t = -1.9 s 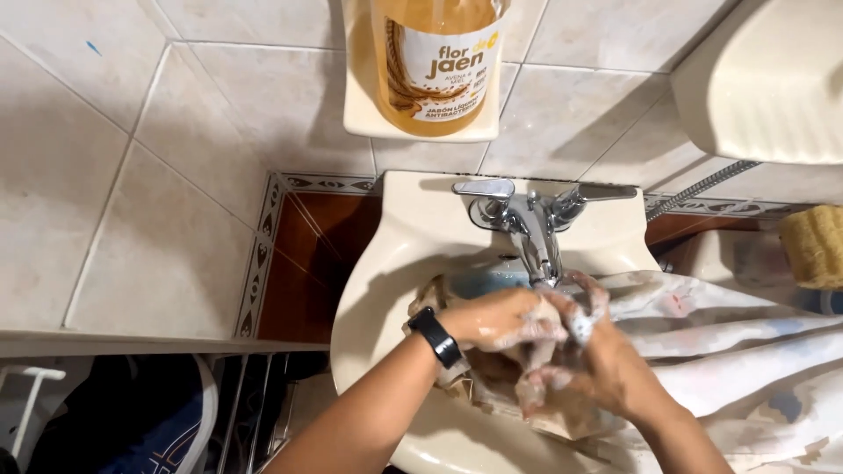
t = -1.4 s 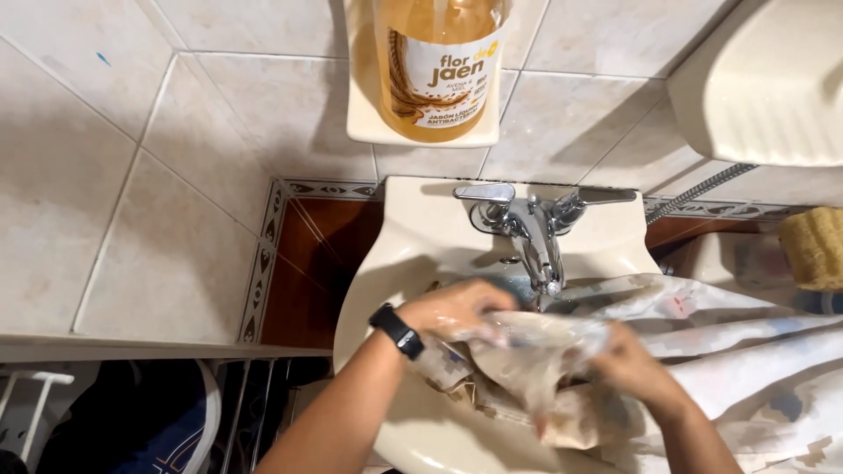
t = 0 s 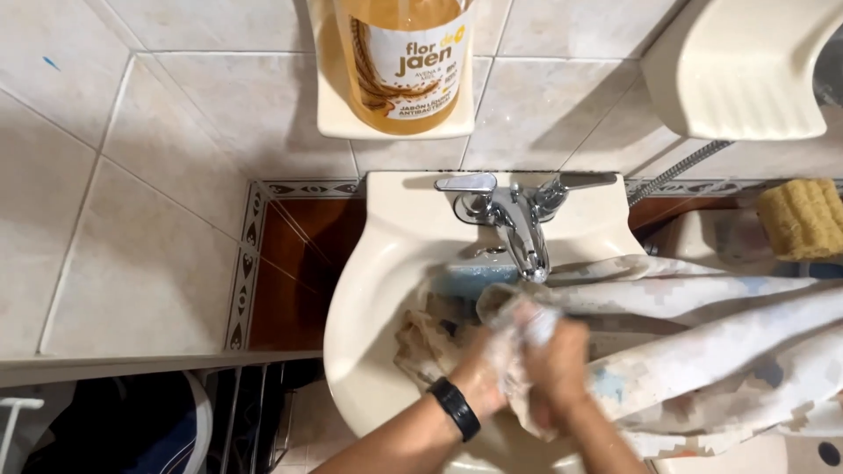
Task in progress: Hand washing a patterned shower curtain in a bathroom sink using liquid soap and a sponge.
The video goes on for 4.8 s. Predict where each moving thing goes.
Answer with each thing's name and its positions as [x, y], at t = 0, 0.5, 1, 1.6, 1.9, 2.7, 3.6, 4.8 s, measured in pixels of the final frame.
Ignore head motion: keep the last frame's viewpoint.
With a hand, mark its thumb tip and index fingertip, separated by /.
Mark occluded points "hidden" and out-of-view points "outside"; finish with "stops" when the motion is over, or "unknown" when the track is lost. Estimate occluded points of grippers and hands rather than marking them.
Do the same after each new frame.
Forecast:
white patterned shower curtain: [626, 349] [642, 349] [627, 355] [644, 346] [721, 346] [726, 377] [718, 377] [653, 374]
left hand: [518, 311]/[532, 318] [532, 314]/[540, 296] [518, 307]/[538, 327] [520, 333]/[528, 314] [593, 362]/[593, 363] [601, 309]/[619, 325] [616, 314]/[627, 328] [555, 291]/[567, 309]
right hand: [509, 327]/[514, 336] [553, 340]/[551, 336] [512, 329]/[514, 332] [582, 402]/[597, 385] [621, 378]/[642, 364] [614, 339]/[625, 338] [609, 327]/[627, 344] [559, 346]/[577, 330]

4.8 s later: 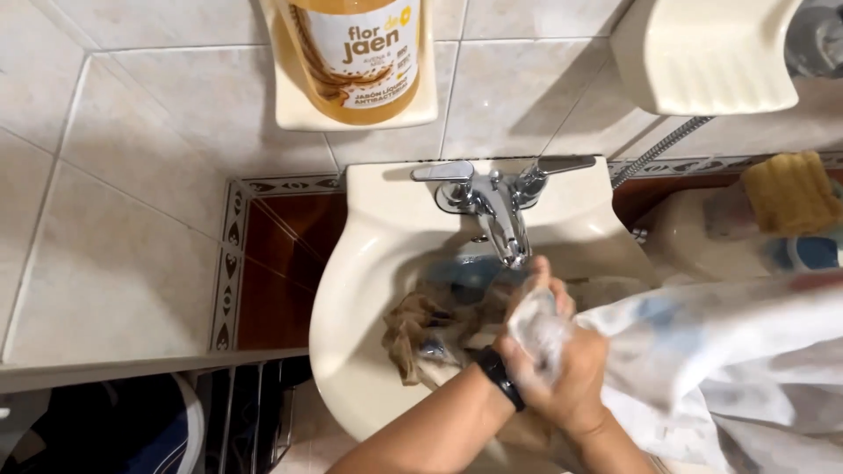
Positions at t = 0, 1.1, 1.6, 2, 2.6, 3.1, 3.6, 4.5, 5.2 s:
white patterned shower curtain: [632, 355] [644, 344] [646, 340] [686, 351] [722, 332] [682, 347] [686, 349] [729, 337] [660, 344]
left hand: [535, 278]/[547, 295] [544, 299]/[542, 311] [575, 311]/[583, 301] [587, 299]/[599, 307] [525, 253]/[516, 267] [556, 303]/[555, 308] [603, 298]/[615, 315] [609, 289]/[612, 307] [550, 281]/[533, 273]
right hand: [539, 332]/[557, 316] [558, 311]/[579, 311] [568, 291]/[578, 291] [566, 327]/[576, 307] [599, 337]/[590, 302] [667, 303]/[636, 280] [616, 300]/[631, 304] [601, 306]/[618, 309] [638, 336]/[643, 305]

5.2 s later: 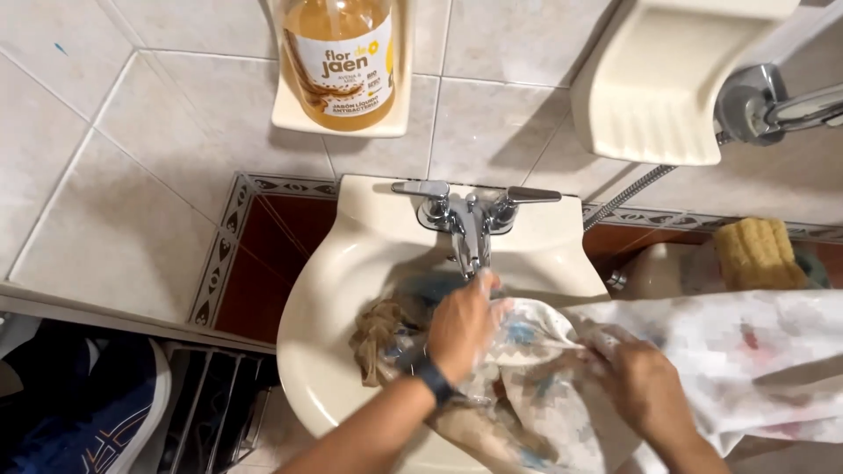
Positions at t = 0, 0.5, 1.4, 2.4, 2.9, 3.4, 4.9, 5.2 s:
white patterned shower curtain: [599, 369] [614, 391] [632, 366] [652, 362] [671, 364] [653, 363] [579, 351] [581, 338]
chrome faucet lever handle: [532, 195] [532, 195] [532, 195] [532, 195] [532, 195] [532, 195] [511, 199] [518, 213]
left hand: [505, 297]/[493, 289] [535, 336]/[532, 307] [543, 313]/[553, 321] [560, 343]/[560, 354] [542, 300]/[552, 321] [521, 289]/[522, 285] [447, 275]/[446, 284] [450, 276]/[441, 272]
right hand: [581, 359]/[590, 331] [595, 358]/[589, 344] [548, 340]/[562, 344] [548, 333]/[564, 334] [577, 317]/[589, 329] [546, 368]/[561, 338] [513, 208]/[512, 194] [495, 285]/[499, 260]

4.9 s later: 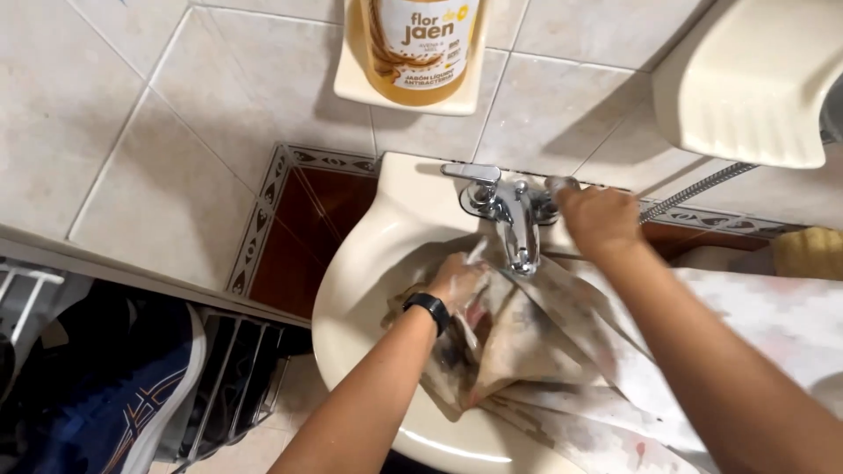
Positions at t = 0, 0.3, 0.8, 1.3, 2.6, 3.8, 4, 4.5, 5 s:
white patterned shower curtain: [619, 355] [627, 344] [610, 334] [617, 332] [597, 342] [605, 354] [608, 356] [627, 360] [636, 377]
chrome faucet lever handle: [564, 192] [570, 208] [570, 208] [570, 208] [570, 208] [572, 204] [587, 186] [594, 186] [594, 186]
left hand: [485, 266]/[482, 274] [488, 266]/[478, 262] [488, 355]/[483, 331] [452, 272]/[448, 253] [498, 282]/[510, 295] [498, 274]/[501, 276] [491, 281]/[493, 275] [485, 332]/[487, 306] [551, 320]/[556, 318]
right hand: [566, 202]/[565, 187] [542, 281]/[546, 256] [483, 268]/[474, 273] [526, 284]/[524, 290] [544, 296]/[533, 292] [561, 222]/[585, 221] [585, 204]/[593, 194] [552, 346]/[556, 335] [578, 339]/[575, 331]

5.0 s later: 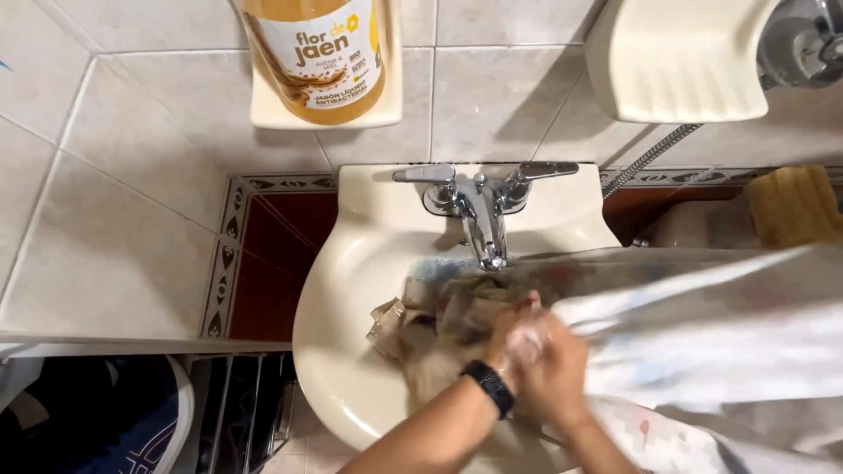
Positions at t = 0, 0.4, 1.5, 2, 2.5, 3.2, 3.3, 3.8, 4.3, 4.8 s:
white patterned shower curtain: [619, 349] [648, 341] [638, 333] [608, 328] [591, 323] [605, 327] [592, 332] [599, 327] [588, 335] [575, 330]
left hand: [530, 305]/[535, 302] [570, 301]/[570, 315] [482, 293]/[470, 274] [453, 307]/[458, 278] [455, 314]/[454, 291] [481, 287]/[487, 289] [499, 295]/[510, 297] [513, 285]/[520, 296] [515, 281]/[519, 296] [438, 281]/[441, 264]
right hand: [555, 322]/[553, 313] [555, 293]/[558, 311] [544, 322]/[542, 299] [502, 326]/[506, 293] [490, 316]/[486, 286] [532, 293]/[526, 296] [507, 303]/[507, 305] [507, 297]/[511, 311] [503, 298]/[509, 308] [558, 277]/[565, 273]

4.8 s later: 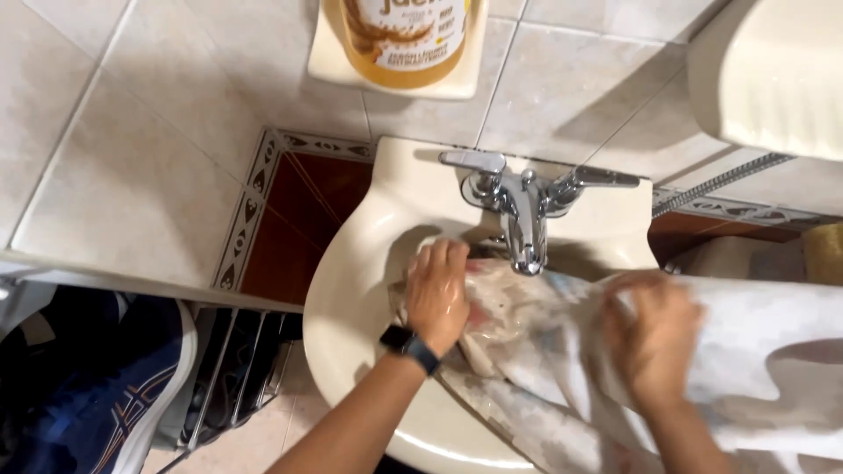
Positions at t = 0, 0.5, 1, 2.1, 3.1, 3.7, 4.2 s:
white patterned shower curtain: [606, 362] [623, 348] [618, 336] [638, 368] [673, 374] [666, 379] [672, 374]
left hand: [466, 281]/[473, 264] [476, 324]/[484, 285] [500, 320]/[498, 277] [564, 323]/[566, 330] [584, 303]/[594, 320] [588, 298]/[586, 319] [560, 303]/[569, 331]
right hand: [598, 302]/[605, 299] [510, 337]/[513, 305] [519, 305]/[511, 276] [540, 329]/[546, 337] [568, 312]/[565, 329] [570, 310]/[573, 315] [618, 288]/[604, 317]

